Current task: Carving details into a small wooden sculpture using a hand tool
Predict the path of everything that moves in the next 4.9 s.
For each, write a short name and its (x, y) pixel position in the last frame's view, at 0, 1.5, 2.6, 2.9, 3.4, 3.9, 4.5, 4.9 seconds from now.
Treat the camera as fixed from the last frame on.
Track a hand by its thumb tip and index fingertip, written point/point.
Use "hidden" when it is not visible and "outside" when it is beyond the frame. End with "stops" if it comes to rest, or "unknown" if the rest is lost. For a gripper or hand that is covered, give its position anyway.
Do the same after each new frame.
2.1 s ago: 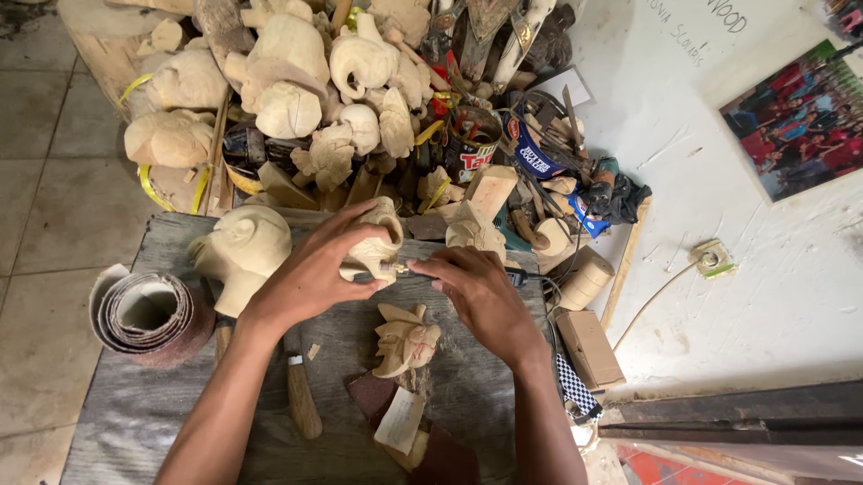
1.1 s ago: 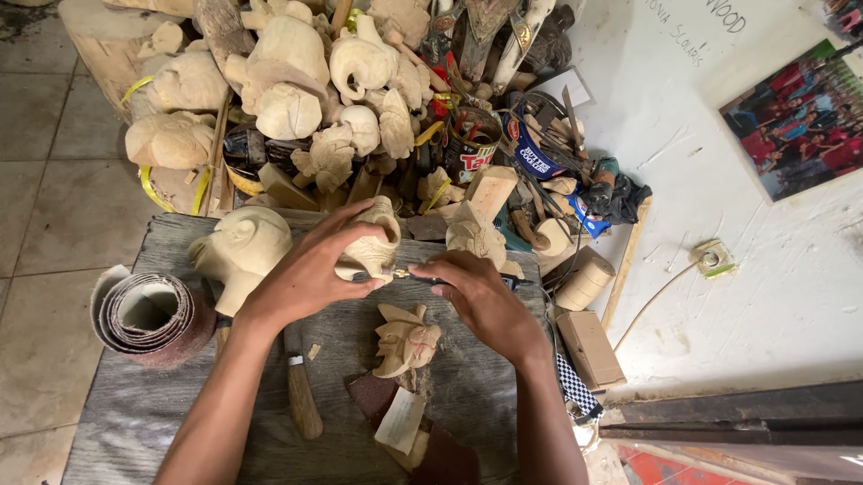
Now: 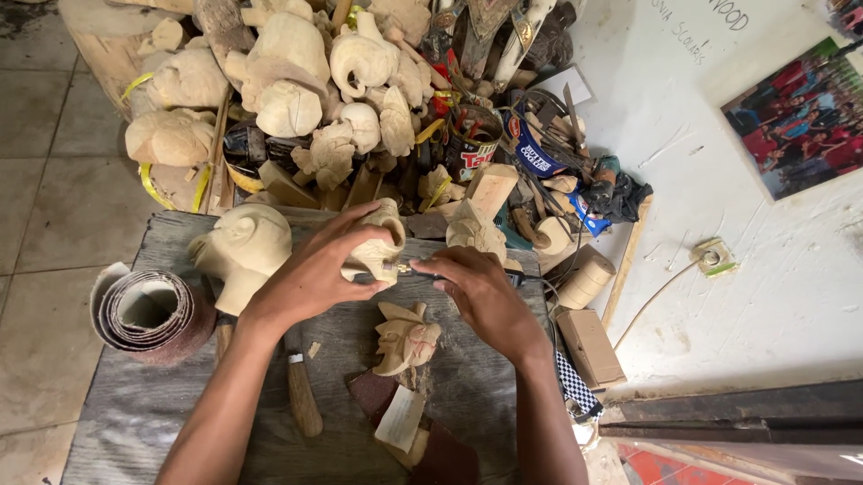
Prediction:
left hand: (382, 295)/(401, 238) (374, 290)/(388, 233) (368, 283)/(366, 230) (365, 280)/(357, 229) stops
right hand: (441, 285)/(411, 273) (434, 287)/(406, 269) (436, 282)/(421, 250) (431, 291)/(414, 263) (423, 291)/(405, 265) stops

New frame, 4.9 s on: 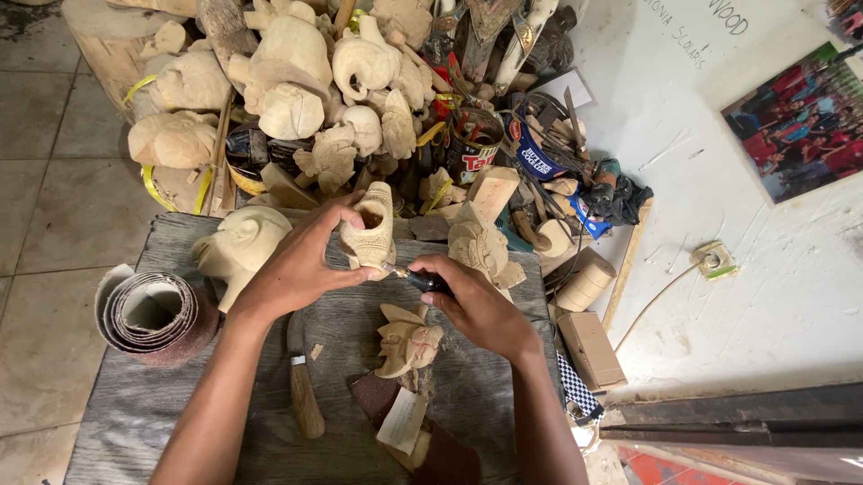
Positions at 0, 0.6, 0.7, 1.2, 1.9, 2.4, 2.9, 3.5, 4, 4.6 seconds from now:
left hand: (370, 281)/(361, 233) (376, 283)/(369, 235) (378, 286)/(371, 237) (370, 281)/(363, 235) (377, 286)/(370, 237) (380, 285)/(374, 236) (365, 279)/(358, 231) (373, 289)/(375, 239) (384, 288)/(386, 233) (383, 281)/(380, 224)
right hand: (425, 296)/(408, 269) (425, 299)/(408, 272) (424, 297)/(406, 269) (423, 296)/(405, 270) (422, 297)/(405, 270) (425, 297)/(405, 269) (424, 296)/(403, 268) (435, 290)/(408, 264) (445, 287)/(417, 262) (442, 281)/(415, 253)

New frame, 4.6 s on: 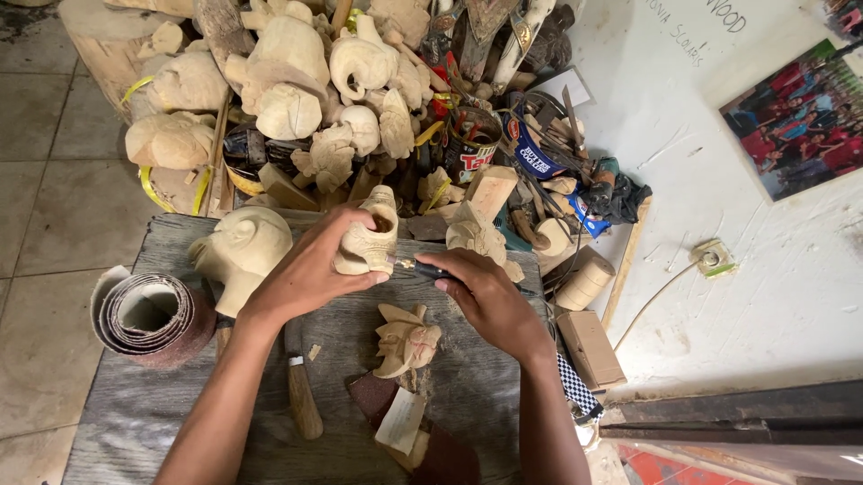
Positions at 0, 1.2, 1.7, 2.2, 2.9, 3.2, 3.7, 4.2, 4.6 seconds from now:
left hand: (380, 281)/(376, 224) (380, 293)/(387, 225) (381, 293)/(389, 227) (383, 292)/(393, 225) (379, 294)/(387, 226) (380, 295)/(387, 225) (381, 293)/(390, 221) (375, 289)/(377, 218) (367, 273)/(356, 213)
right hand: (438, 281)/(412, 253) (436, 288)/(410, 275) (439, 289)/(411, 276) (438, 289)/(412, 276) (439, 290)/(413, 281) (438, 295)/(413, 283) (437, 291)/(412, 281) (440, 293)/(416, 280) (441, 285)/(422, 264)

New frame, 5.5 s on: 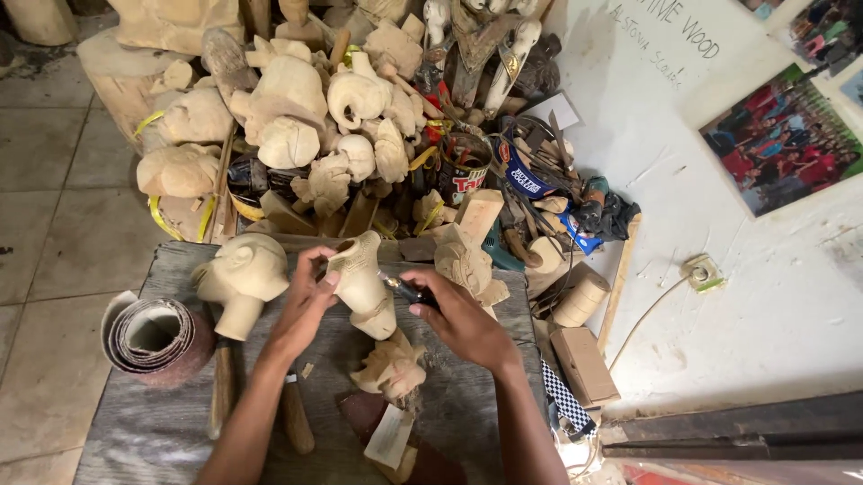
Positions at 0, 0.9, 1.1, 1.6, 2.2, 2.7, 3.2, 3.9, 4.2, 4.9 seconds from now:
hollow carved wooden torso: (363, 284) (353, 314) (359, 321) stops
black rotary carving tool: (417, 294) (409, 295) (394, 289) (393, 283) (386, 286) stops
left hand: (334, 273)/(333, 253) (345, 303)/(325, 257) (353, 312)/(339, 272) (354, 306)/(344, 268) (354, 308)/(344, 277) stops
right hand: (414, 307)/(402, 278) (404, 306)/(386, 281) (398, 298)/(379, 277) (394, 291)/(375, 271) (386, 296)/(374, 283) stops

